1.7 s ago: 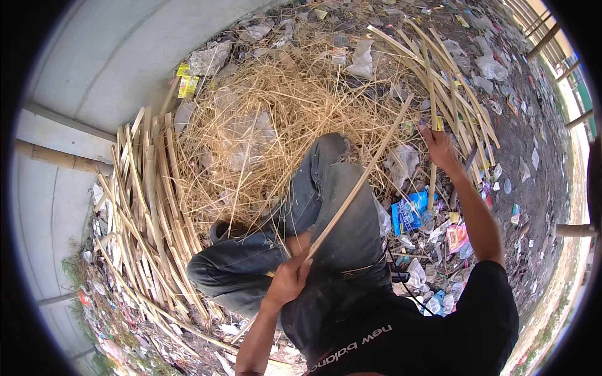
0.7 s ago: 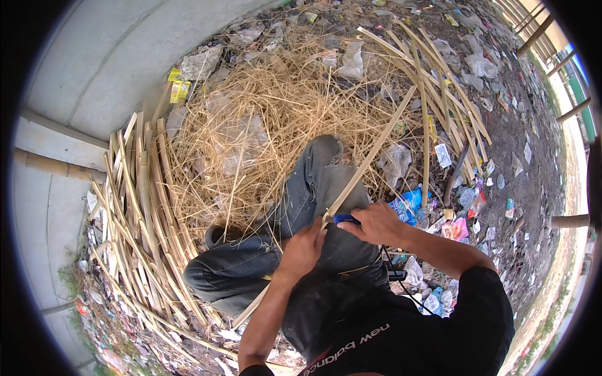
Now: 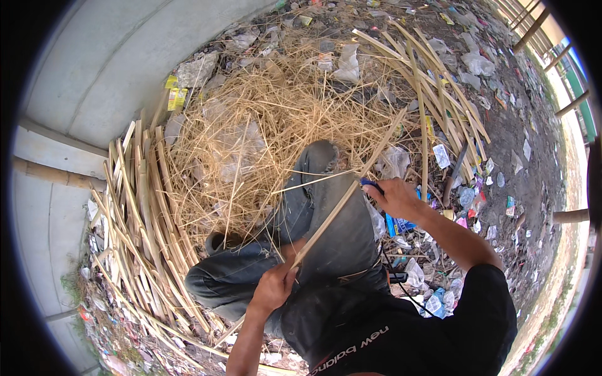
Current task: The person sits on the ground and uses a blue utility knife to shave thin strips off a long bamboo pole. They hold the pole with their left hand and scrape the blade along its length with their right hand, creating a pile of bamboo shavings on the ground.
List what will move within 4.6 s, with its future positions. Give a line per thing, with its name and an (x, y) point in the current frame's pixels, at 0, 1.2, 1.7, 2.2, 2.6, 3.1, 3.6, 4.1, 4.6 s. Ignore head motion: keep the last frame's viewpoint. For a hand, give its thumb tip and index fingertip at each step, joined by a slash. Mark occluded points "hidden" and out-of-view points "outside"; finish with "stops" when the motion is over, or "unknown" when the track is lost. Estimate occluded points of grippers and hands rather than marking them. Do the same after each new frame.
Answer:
long flat bamboo strip: (322, 229) (260, 216) (330, 207) (334, 207) (332, 201) (340, 211) (327, 227) (318, 233) (307, 242)
blue utility knife: (370, 184) (396, 146) (351, 206) (341, 221) (348, 193) (347, 221) (377, 169) (391, 155) (436, 129)
left hand: (295, 271)/(293, 257) (252, 248)/(269, 253) (317, 237)/(319, 234) (324, 229)/(321, 245) (324, 223)/(322, 235) (328, 237)/(323, 250) (314, 252)/(313, 248) (288, 272)/(290, 268) (259, 292)/(258, 281)
right hand: (366, 189)/(383, 195) (393, 148)/(404, 166) (346, 212)/(364, 218) (338, 226)/(357, 226) (344, 198)/(359, 202) (345, 223)/(365, 224) (368, 180)/(383, 189) (384, 161)/(393, 172) (434, 126)/(435, 143)

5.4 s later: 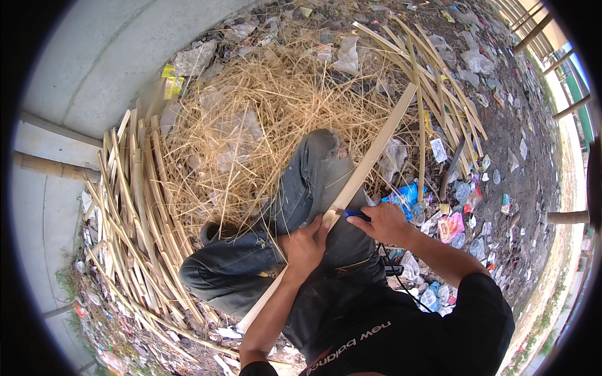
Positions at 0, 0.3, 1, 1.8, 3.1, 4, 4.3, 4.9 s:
long flat bamboo strip: (339, 205) (336, 212) (315, 233) (302, 236) (330, 205) (319, 224) (337, 205) (330, 210)
blue utility knife: (355, 214) (389, 164) (408, 142) (412, 131) (347, 200) (358, 185) (348, 200) (377, 160)
left hand: (325, 224)/(320, 216) (324, 227)/(318, 218) (296, 260)/(291, 245) (282, 272)/(270, 257) (323, 231)/(307, 220) (310, 256)/(300, 238) (338, 226)/(327, 213) (327, 234)/(315, 216)
right hand: (352, 221)/(370, 221) (385, 166)/(395, 176) (404, 144)/(413, 156) (414, 133)/(412, 140) (346, 200)/(357, 211) (361, 183)/(368, 193) (347, 201)/(356, 209) (371, 161)/(380, 172)

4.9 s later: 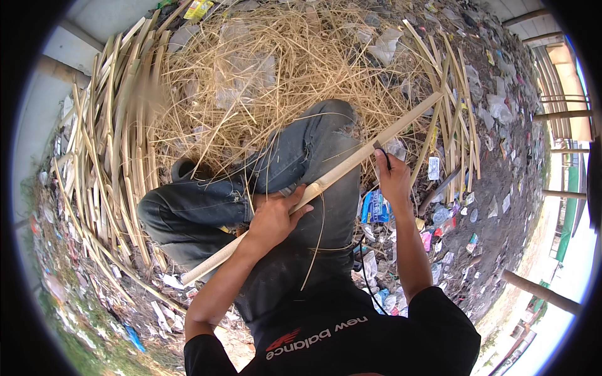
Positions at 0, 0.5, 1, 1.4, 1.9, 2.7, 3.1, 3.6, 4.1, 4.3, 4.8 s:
blue utility knife: (383, 153) (344, 175) (346, 188) (356, 191) (383, 164) (347, 187) (350, 196) (342, 188) (378, 173) (347, 191) (334, 188)
right hand: (378, 152)/(380, 166) (347, 174)/(352, 186) (336, 187)/(347, 200) (351, 180)/(354, 200) (378, 163)/(380, 173) (342, 189)/(347, 198) (342, 188)/(349, 205) (340, 185)/(345, 202) (366, 174)/(364, 186) (329, 196)/(341, 196) (322, 191)/(330, 186)

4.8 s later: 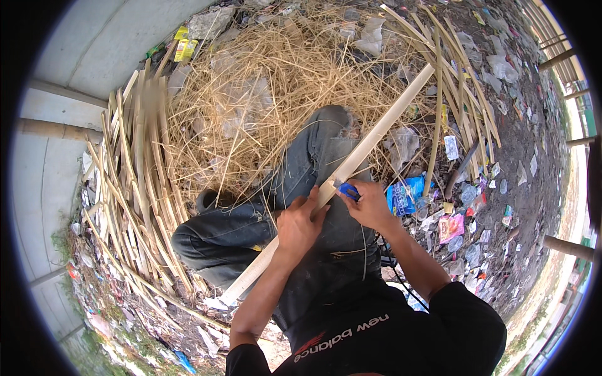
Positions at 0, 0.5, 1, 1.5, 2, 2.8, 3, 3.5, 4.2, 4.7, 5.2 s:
long flat bamboo strip: (332, 184) (332, 184) (331, 187) (319, 198) (297, 213) (309, 198) (316, 190) (315, 202) (257, 177) (266, 209) (240, 174)
blue utility knife: (347, 191) (390, 148) (386, 146) (373, 162) (468, 114) (415, 138) (361, 180) (352, 182) (290, 122) (400, 14) (244, 111)
left hand: (326, 210)/(314, 188) (322, 207)/(314, 194) (322, 209)/(313, 204) (298, 230)/(296, 215) (256, 260)/(248, 243) (283, 241)/(271, 224) (294, 232)/(281, 214) (291, 243)/(278, 226) (257, 226)/(238, 213) (252, 279)/(242, 266) (250, 209)/(243, 186)
right hand: (336, 197)/(343, 190) (386, 153)/(393, 159) (373, 156)/(380, 155) (368, 169)/(375, 165) (459, 113)/(459, 122) (410, 139)/(416, 151) (360, 180)/(371, 183) (352, 184)/(366, 185) (281, 135)/(303, 129) (390, 16)/(394, 28) (226, 111)/(226, 120)

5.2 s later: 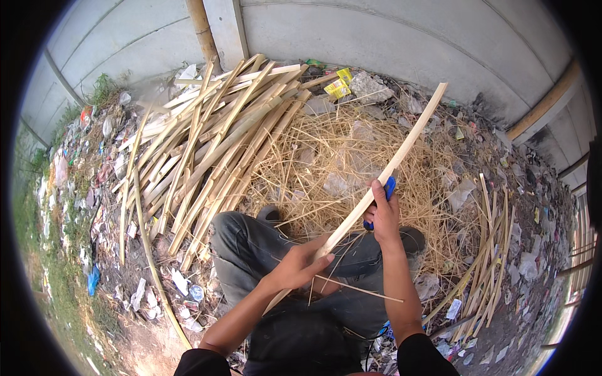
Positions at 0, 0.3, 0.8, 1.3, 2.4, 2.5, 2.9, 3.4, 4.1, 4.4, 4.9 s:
long flat bamboo strip: (344, 227) (321, 208) (320, 235) (316, 221) (303, 259) (288, 243) (302, 224) (314, 246) (308, 236) (307, 231) (307, 222)
blue utility knife: (386, 193) (339, 223) (379, 185) (321, 248) (478, 171) (475, 175) (404, 189) (361, 220) (363, 221) (370, 205) (315, 232)
left hand: (331, 256)/(333, 236) (320, 238)/(322, 216) (307, 266)/(310, 242) (305, 253)/(307, 231) (259, 309)/(263, 288) (261, 297)/(261, 276) (283, 267)/(280, 248) (291, 286)/(283, 256) (267, 273)/(266, 255) (265, 271)/(263, 253) (279, 257)/(274, 240)
right hand: (377, 182)/(366, 185) (333, 223)/(341, 226) (361, 196)/(368, 202) (319, 251)/(335, 245) (475, 168)/(467, 186) (473, 171)/(462, 188) (393, 186)/(387, 192) (345, 219)/(344, 228) (359, 222)/(361, 223) (364, 202)/(365, 213) (313, 226)/(313, 233)

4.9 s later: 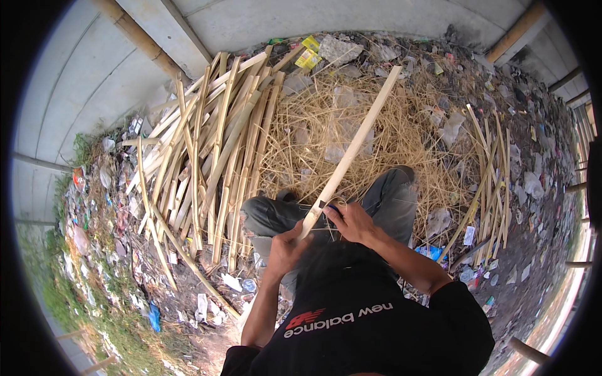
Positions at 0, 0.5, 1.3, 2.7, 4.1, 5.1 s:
long flat bamboo strip: (322, 202) (323, 205) (311, 205) (305, 198) (308, 191) (309, 196)
blue utility knife: (331, 209) (330, 217) (340, 179) (326, 192) (329, 187) (328, 196)
left hand: (310, 238)/(300, 224) (313, 239)/(308, 225) (299, 240)/(290, 226) (292, 235)/(279, 219) (296, 227)/(284, 209) (302, 230)/(290, 212)
right hand: (328, 206)/(330, 209) (326, 212)/(341, 228) (336, 176)/(344, 185) (325, 196)/(329, 202) (317, 190)/(331, 200) (319, 199)/(331, 201)

